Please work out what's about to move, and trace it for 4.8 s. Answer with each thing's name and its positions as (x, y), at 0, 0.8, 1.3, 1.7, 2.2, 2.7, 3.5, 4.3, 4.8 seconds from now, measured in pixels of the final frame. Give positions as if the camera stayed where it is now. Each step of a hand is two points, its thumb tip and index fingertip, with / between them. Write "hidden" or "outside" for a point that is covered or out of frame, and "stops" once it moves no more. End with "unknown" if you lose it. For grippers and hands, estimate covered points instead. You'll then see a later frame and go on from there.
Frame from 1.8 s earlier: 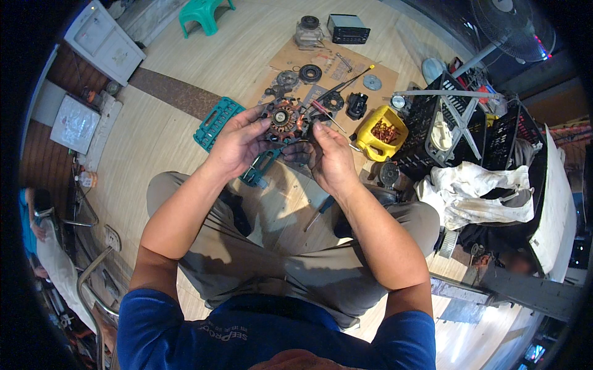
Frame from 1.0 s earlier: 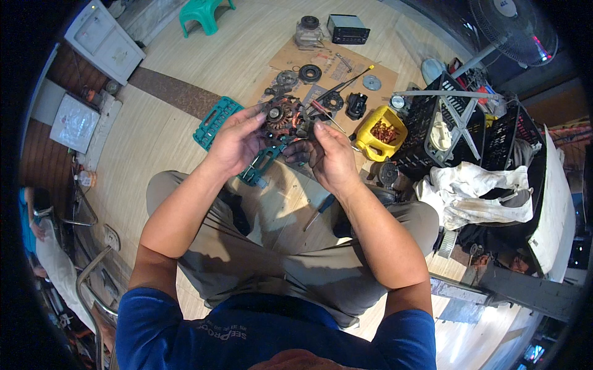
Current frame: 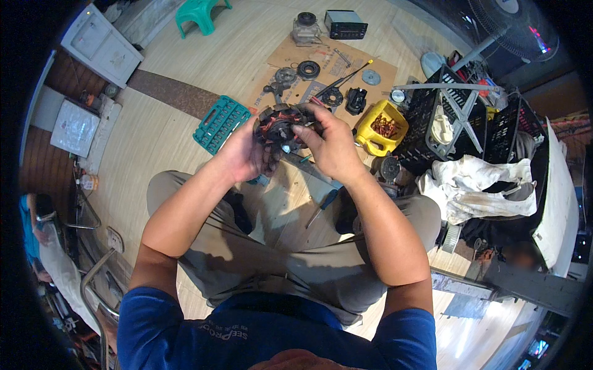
left hand: (260, 108)/(286, 123) (249, 101)/(278, 110) (251, 101)/(278, 113) (251, 100)/(279, 113) (254, 101)/(278, 113) (255, 106)/(275, 113) (255, 104)/(278, 115) (252, 106)/(278, 113) (256, 106)/(282, 119)
right hand: (297, 129)/(302, 108) (294, 128)/(295, 124) (296, 128)/(293, 127) (296, 127)/(292, 127) (297, 133)/(303, 126) (296, 140)/(305, 132) (301, 123)/(298, 130) (299, 128)/(296, 123) (306, 127)/(307, 119)

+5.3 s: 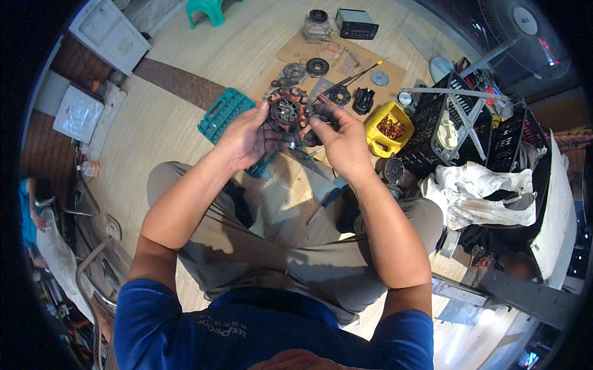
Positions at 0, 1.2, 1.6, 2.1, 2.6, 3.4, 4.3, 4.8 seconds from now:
motor assembly with copper windings: (288, 110) (273, 107) (279, 111) (286, 102) (285, 102) (282, 102) (288, 105) (290, 109)
left hand: (265, 103)/(287, 109) (266, 128)/(277, 81) (269, 132)/(281, 85) (271, 113)/(284, 85) (270, 110)/(285, 84) (263, 111)/(282, 81) (263, 106)/(284, 86) (257, 94)/(285, 83)
right hand: (311, 121)/(310, 114) (305, 124)/(302, 107) (297, 128)/(298, 114) (299, 122)/(299, 116) (297, 122)/(298, 117) (292, 127)/(296, 122) (300, 126)/(299, 121) (302, 127)/(301, 122)

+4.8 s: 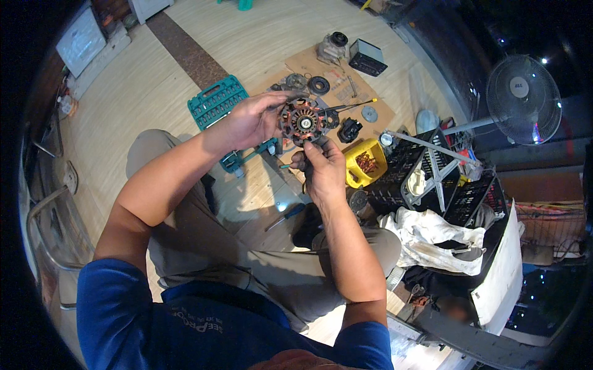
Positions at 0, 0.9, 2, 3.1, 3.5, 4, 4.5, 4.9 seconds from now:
right hand: (307, 142)/(306, 137) (305, 144)/(304, 139) (295, 149)/(298, 140) (298, 149)/(299, 140) (299, 148)/(300, 141) (300, 148)/(300, 142) stops

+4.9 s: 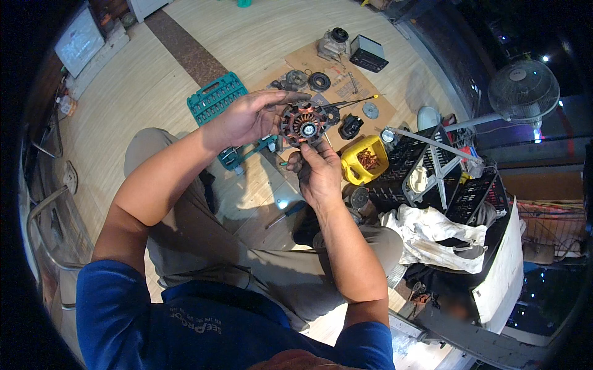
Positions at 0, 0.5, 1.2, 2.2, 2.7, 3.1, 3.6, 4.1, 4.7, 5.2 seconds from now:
motor assembly with copper windings: (304, 125) (302, 123) (298, 121) (300, 119) (298, 118) (301, 119) (299, 119) (296, 114) (298, 112) (300, 121)
right hand: (305, 143)/(303, 136) (303, 144)/(301, 138) (302, 144)/(299, 138) (307, 144)/(299, 139) (308, 143)/(299, 137) (308, 143)/(299, 137) (304, 145)/(298, 137) (300, 149)/(294, 139) (300, 153)/(295, 137) (321, 138)/(335, 114)

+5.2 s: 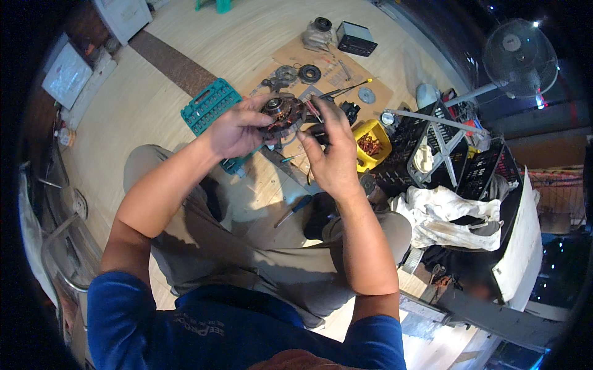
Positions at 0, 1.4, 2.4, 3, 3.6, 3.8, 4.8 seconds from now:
motor assembly with copper windings: (282, 115) (289, 122) (288, 124) (288, 125) (288, 126) (288, 127) (292, 128)
left hand: (269, 118)/(291, 102) (261, 98)/(296, 127) (265, 101)/(297, 129) (263, 99)/(293, 137) (266, 99)/(291, 141) (264, 100)/(291, 138) (265, 102)/(293, 129)
right hand: (306, 129)/(316, 102) (319, 126)/(313, 117) (309, 134)/(312, 119) (307, 139)/(316, 118) (307, 140)/(317, 122) (307, 138)/(317, 123) (316, 129)/(312, 127)

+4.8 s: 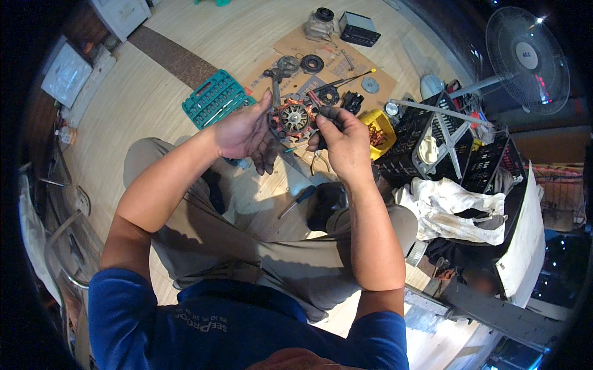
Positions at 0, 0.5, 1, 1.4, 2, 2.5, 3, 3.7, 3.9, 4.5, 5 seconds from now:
motor assembly with copper windings: (294, 117) (292, 117) (290, 115) (293, 117) (293, 115) (292, 115) (298, 108) (292, 100) (294, 102) (292, 104) (288, 102)
left hand: (265, 91)/(295, 119) (265, 89)/(295, 115) (263, 90)/(292, 114) (267, 94)/(292, 122) (266, 90)/(294, 124) (271, 93)/(295, 129) (275, 102)/(297, 115) (281, 122)/(289, 83) (282, 123)/(290, 84) (282, 128)/(291, 87) (275, 120)/(288, 81)
right hand: (318, 118)/(314, 116) (317, 119)/(314, 113) (309, 127)/(313, 111) (309, 129)/(317, 112) (308, 129)/(316, 112) (312, 125)/(317, 111) (313, 123)/(320, 104) (311, 126)/(317, 107) (313, 125)/(316, 106) stops

